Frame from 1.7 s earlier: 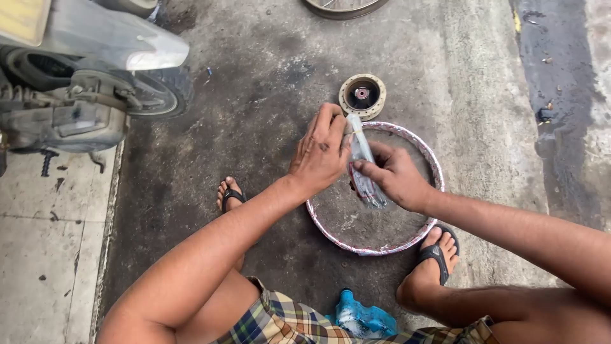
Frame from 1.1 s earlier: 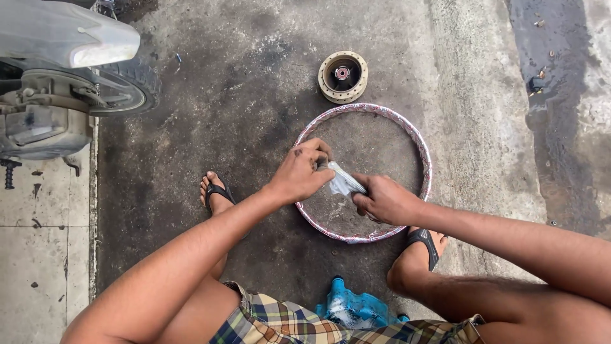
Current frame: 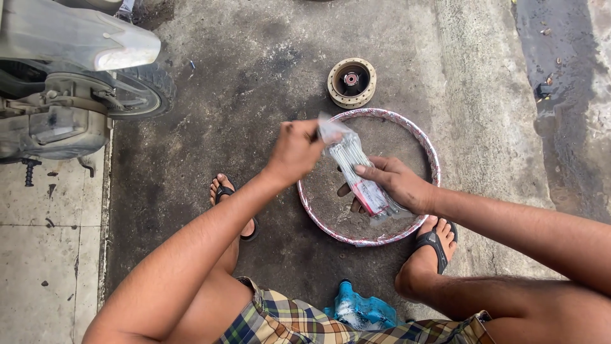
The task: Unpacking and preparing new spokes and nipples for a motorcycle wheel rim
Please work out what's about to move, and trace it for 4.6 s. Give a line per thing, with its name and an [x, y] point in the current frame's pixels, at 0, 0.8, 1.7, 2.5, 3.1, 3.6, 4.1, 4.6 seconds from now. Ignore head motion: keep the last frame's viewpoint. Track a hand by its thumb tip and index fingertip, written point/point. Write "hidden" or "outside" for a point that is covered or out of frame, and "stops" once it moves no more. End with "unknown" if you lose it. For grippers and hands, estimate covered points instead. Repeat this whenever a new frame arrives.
clear plastic bag: [357, 169] [362, 143] [375, 150] [365, 148] [374, 131] [379, 128] [388, 137] [393, 140]
bundle of silver spokes: [361, 174] [374, 150] [374, 150] [364, 148] [366, 132] [372, 127] [382, 135] [390, 141]
small red-labelled packet of spoke nipples: [369, 196] [395, 164] hidden hidden [365, 135] [363, 129] [370, 132] [374, 126]
thin yellowish rubber band: [337, 198] [348, 214] stops
left hand: [335, 138]/[334, 138] [309, 116]/[306, 132] [350, 142]/[365, 143] [353, 137]/[365, 142] [328, 129]/[342, 117] [336, 108]/[332, 90] [347, 106]/[346, 93] [365, 114]/[370, 114]
right hand: [361, 168]/[351, 174] [387, 166]/[372, 152] [378, 128]/[392, 123] [372, 131]/[378, 137] [394, 125]/[397, 127] [422, 90]/[406, 134] [384, 139]/[390, 145] [378, 137]/[387, 145]

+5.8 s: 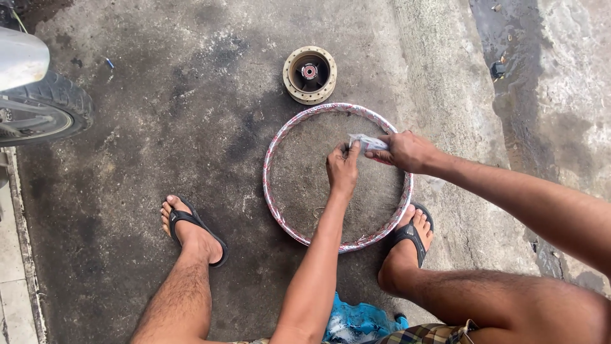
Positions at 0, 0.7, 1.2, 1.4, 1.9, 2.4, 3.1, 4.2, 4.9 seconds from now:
clear plastic bag: [369, 143] [358, 146] [365, 140] [364, 146] [375, 145] [384, 152] [365, 173] [382, 158] [373, 146]
bundle of silver spokes: [368, 145] [356, 149] [362, 144] [361, 149] [370, 153] [378, 158] [361, 161] [381, 160] [367, 153]
small red-labelled packet of spoke nipples: hidden hidden hidden hidden hidden [388, 163] [366, 182] hidden hidden
left hand: [358, 145]/[360, 157] [363, 147]/[358, 157] [364, 146]/[359, 149] [370, 144]/[365, 149] [371, 152]/[361, 157] [372, 156]/[368, 156] [367, 157]/[364, 155] [384, 158]/[380, 152] [371, 146]/[365, 161]
right hand: [370, 156]/[381, 157] [365, 155]/[376, 156] [371, 150]/[384, 153] [366, 161]/[380, 159] [374, 156]/[382, 159] [376, 156]/[393, 167] [370, 143]/[368, 142] [389, 142]/[389, 143] [381, 176]/[380, 144]

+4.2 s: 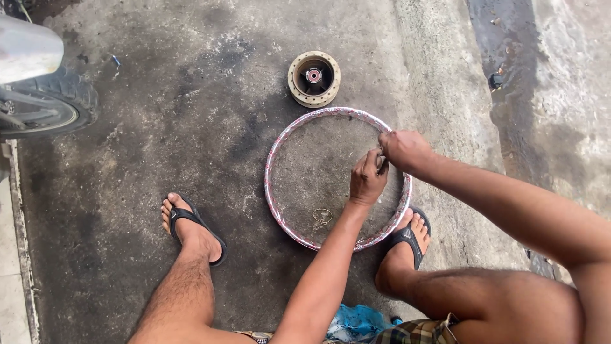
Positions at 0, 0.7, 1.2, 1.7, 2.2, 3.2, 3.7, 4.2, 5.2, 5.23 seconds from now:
clear plastic bag: [383, 161] [371, 153] [355, 182] [349, 179] [366, 172] [351, 162] [356, 157] [353, 175] [350, 187] [352, 186]
bundle of silver spokes: [382, 162] [369, 155] [357, 171] [351, 176] [368, 167] [369, 158] [372, 153] [360, 165] [333, 184] [327, 184]
small red-labelled packet of spoke nipples: hidden hidden [357, 182] [339, 181] [357, 169] [360, 153] [364, 150] [360, 171] [328, 185] [323, 185]
left hand: [385, 160]/[382, 154] [374, 147]/[367, 162] [327, 155]/[339, 156] [319, 170]/[329, 169] [325, 160]/[331, 157] [350, 161]/[326, 129] [359, 153]/[340, 133] [352, 156]/[328, 125] [284, 174]/[298, 181] [281, 176]/[295, 182]
right hand: [390, 145]/[390, 147] [381, 178]/[381, 147] [371, 185]/[377, 185] [368, 176]/[376, 174] [376, 182]/[389, 184] [370, 167]/[379, 174] [368, 164]/[377, 167] [369, 172]/[377, 183] [372, 191]/[384, 199] [373, 190]/[384, 197]

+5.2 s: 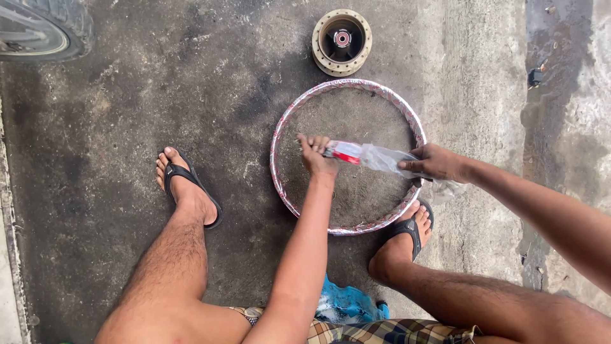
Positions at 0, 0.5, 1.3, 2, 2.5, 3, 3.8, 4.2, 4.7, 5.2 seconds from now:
clear plastic bag: [393, 161] [424, 124] stops
bundle of silver spokes: [346, 151] [353, 146] [382, 152] [390, 140] [386, 135] [388, 147] [392, 142] [393, 144] [390, 144] [389, 149]
bundle of silver spokes: hidden hidden hidden hidden hidden [333, 117] [326, 119] [334, 120] [346, 107] [351, 113]
small red-labelled packet of spoke nipples: [347, 153] [346, 160] [345, 177] stops
left hand: [296, 134]/[311, 144] [329, 111]/[340, 131] [387, 133]/[394, 115] [381, 115]/[390, 108] [359, 89]/[380, 91] [289, 75]/[313, 84] [334, 86]/[342, 82] [345, 91]/[354, 90] [387, 118]/[374, 108] [386, 111]/[380, 111]
right hand: [396, 166]/[406, 175] [366, 162]/[372, 132] [368, 156]/[375, 166] [385, 145]/[394, 164] [384, 142]/[399, 164] [388, 146]/[406, 166] [386, 143]/[399, 163] [389, 147]/[399, 165] [387, 148]/[396, 164] [383, 152]/[392, 171]

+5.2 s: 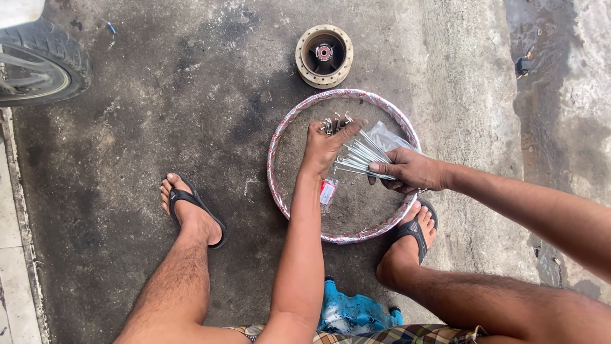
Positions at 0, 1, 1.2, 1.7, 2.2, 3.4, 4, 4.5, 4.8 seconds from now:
bundle of silver spokes: [374, 161] [383, 143] [385, 141] [384, 142] [381, 141] [379, 146] [379, 149] [376, 152] [400, 133]
bundle of silver spokes: [331, 131] [321, 144] [328, 138] [332, 147] [333, 148] [313, 134] [296, 136] [308, 134] [290, 139]
left hand: [363, 126]/[358, 127] [363, 137]/[351, 129] [350, 128]/[347, 131] [355, 134]/[347, 126] [355, 127]/[350, 123] [300, 106]/[322, 121] [318, 107]/[326, 128] [319, 106]/[330, 109] [263, 117]/[281, 124]
right hand: [369, 164]/[380, 181] [376, 142]/[387, 160] [379, 141]/[391, 157] [378, 144]/[389, 158] [376, 145]/[388, 159] [371, 154]/[384, 168] [374, 154]/[385, 169] [371, 157]/[382, 171] [383, 132]/[396, 154]

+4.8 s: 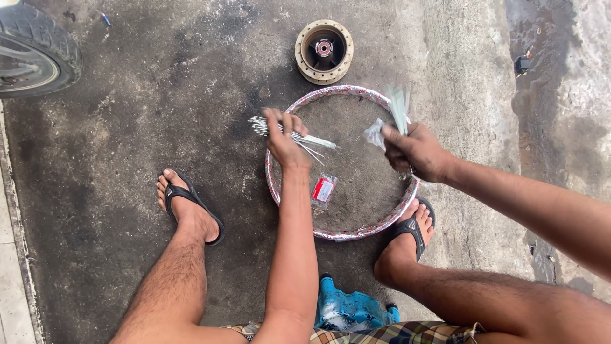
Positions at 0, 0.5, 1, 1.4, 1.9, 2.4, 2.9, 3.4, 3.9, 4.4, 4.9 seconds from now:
bundle of silver spokes: [401, 129] [392, 131] [418, 108] [426, 113] [406, 135] [347, 155] [363, 123] [359, 125] [367, 123] [372, 118] [376, 115]
bundle of silver spokes: [290, 135] [349, 139] [342, 156] [362, 156] [363, 167] stops
left hand: [262, 111]/[279, 119] [346, 119]/[358, 131] [339, 139]/[344, 148] [359, 145]/[347, 138] [370, 126]/[403, 126] [310, 93]/[324, 121] [369, 119]/[357, 102] [355, 116]/[341, 105] [352, 111]/[342, 99] [355, 111]/[339, 109] [352, 109]/[339, 105]
right hand: [384, 128]/[396, 150] [366, 121]/[370, 148] [401, 85]/[415, 122] [410, 93]/[422, 127] [386, 129]/[386, 140] [366, 141]/[362, 125] [362, 130]/[364, 145] [357, 132]/[357, 139] [364, 129]/[361, 131] [367, 124]/[365, 124] [367, 123]/[367, 122]

